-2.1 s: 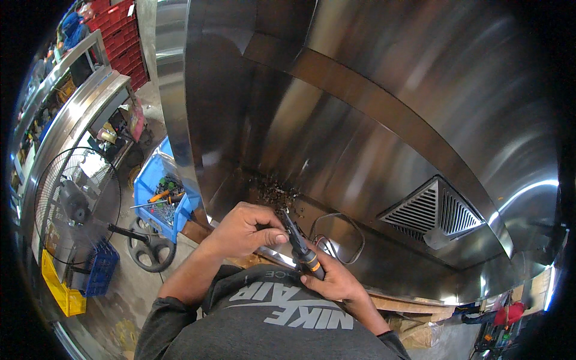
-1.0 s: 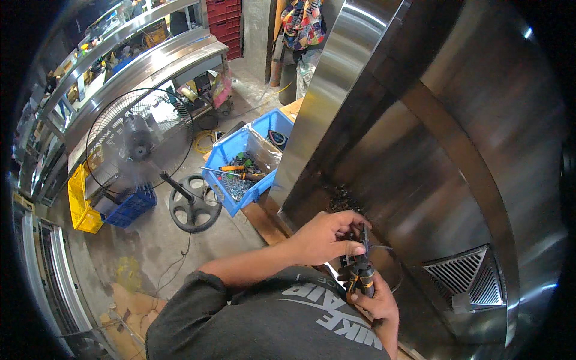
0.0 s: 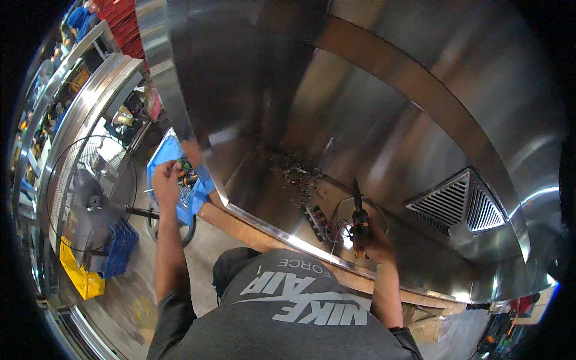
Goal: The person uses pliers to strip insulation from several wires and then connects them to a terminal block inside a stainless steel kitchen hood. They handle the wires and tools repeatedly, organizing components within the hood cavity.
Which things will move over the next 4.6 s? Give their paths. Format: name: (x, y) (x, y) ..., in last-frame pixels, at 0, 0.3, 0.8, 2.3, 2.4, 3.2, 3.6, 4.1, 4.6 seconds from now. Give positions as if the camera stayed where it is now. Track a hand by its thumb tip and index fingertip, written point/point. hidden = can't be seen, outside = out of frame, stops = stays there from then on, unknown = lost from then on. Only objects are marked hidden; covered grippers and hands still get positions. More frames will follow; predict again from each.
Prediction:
orange and black long-nose pliers: (359, 219) (379, 228) (377, 235) stops
pile of small metal screws and scraps: (302, 178) (302, 178) (302, 178) (288, 196) (285, 201) hidden hidden (288, 172) (231, 240)
left hand: (178, 166)/(175, 164) (183, 171)/(176, 166) (277, 203)/(273, 189) (285, 170)/(283, 159) (283, 178)/(282, 168) (293, 182)/(294, 180) (296, 171)/(295, 167) (276, 149)/(283, 145) (224, 217)/(235, 215)
right hand: (353, 239)/(353, 220) (373, 240)/(378, 227) (326, 202)/(333, 187) (284, 207)/(287, 181) (283, 212)/(286, 184) (280, 199)/(287, 181) (286, 187)/(290, 173) (278, 185)/(280, 148) (230, 247)/(228, 212)

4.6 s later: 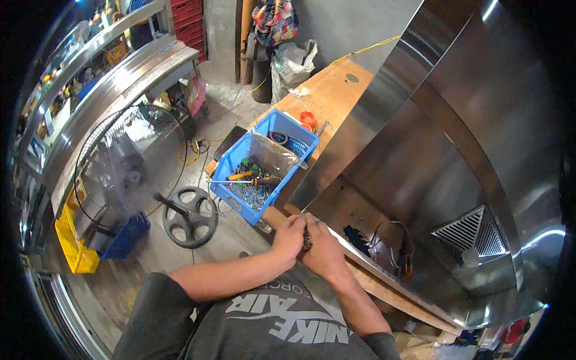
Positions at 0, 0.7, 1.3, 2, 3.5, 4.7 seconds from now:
pile of small metal screws and scraps: (306, 240) (276, 120) (291, 137) (281, 137) (289, 143) (289, 143)
left hand: (302, 218)/(310, 219) (282, 105)/(289, 110) (293, 123)/(295, 130) (287, 116)/(290, 120) (224, 198)/(223, 194) (221, 187)/(225, 186)
right hand: (302, 246)/(310, 214) (275, 126)/(290, 106) (287, 140)/(297, 123) (281, 133)/(296, 134) (349, 218)/(351, 215) (257, 145)/(263, 145)

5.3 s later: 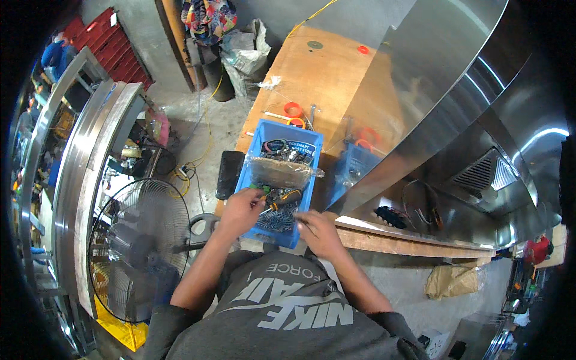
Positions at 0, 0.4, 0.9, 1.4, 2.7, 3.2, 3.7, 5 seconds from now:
yellow and black screwdriver: (282, 201) (270, 207) (280, 210) (284, 214) (285, 197) stops
left hand: (261, 203)/(259, 194) (268, 201)/(269, 193) (276, 198)/(274, 194) (292, 209)/(294, 198) (276, 224)/(274, 222) stops
right hand: (299, 227)/(297, 216) (340, 240)/(343, 232) (340, 243)/(344, 234) (325, 241)/(324, 230) (325, 247)/(324, 240) (323, 248)/(320, 242) (322, 248)/(320, 241) (312, 244)/(309, 238)

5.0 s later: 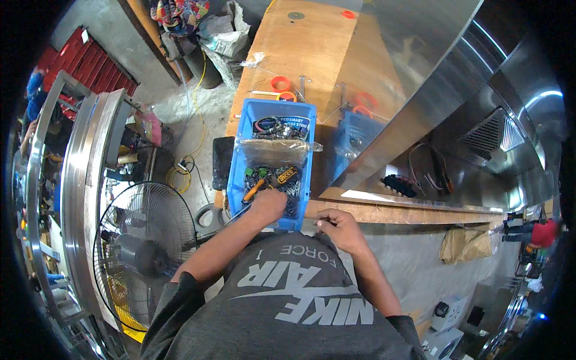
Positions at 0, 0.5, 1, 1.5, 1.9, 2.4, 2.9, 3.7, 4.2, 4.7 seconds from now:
yellow and black screwdriver: (283, 178) (275, 192) (282, 191) (284, 180) (285, 177) (341, 229) (467, 199) (456, 159) hidden hidden
left hand: (279, 207)/(275, 205) (277, 204)/(275, 203) (273, 202)/(273, 206) (274, 208)/(269, 203) (274, 200)/(271, 193) (300, 258)/(292, 246) (457, 206)/(452, 199) (448, 174)/(447, 168) stops
right hand: (318, 224)/(315, 218) (278, 175)/(279, 174) (274, 171)/(276, 171) (286, 182)/(288, 176) (288, 183)/(289, 178) (367, 228)/(362, 221) (440, 241)/(436, 237) (477, 199)/(474, 196) (456, 183)/(452, 181) (453, 173)/(451, 169)

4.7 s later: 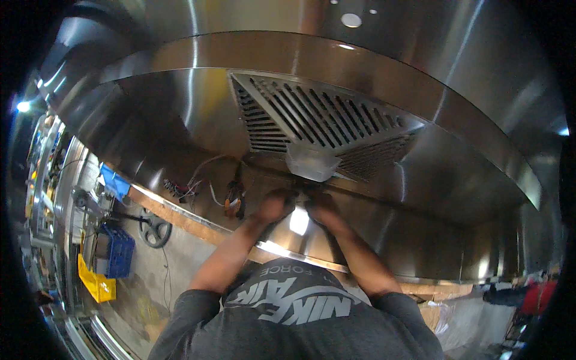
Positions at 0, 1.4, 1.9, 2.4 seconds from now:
orange and black long-nose pliers: (235, 193) (225, 195) (220, 205) (200, 292)
push-button switch block with wires: (179, 190) (76, 172) hidden (68, 152)
left hand: (294, 204)/(294, 197) (96, 187)/(77, 170) unknown
right hand: (309, 201)/(312, 197) (218, 218)/(217, 199) (227, 211)/(219, 198) (193, 173)/(192, 123)

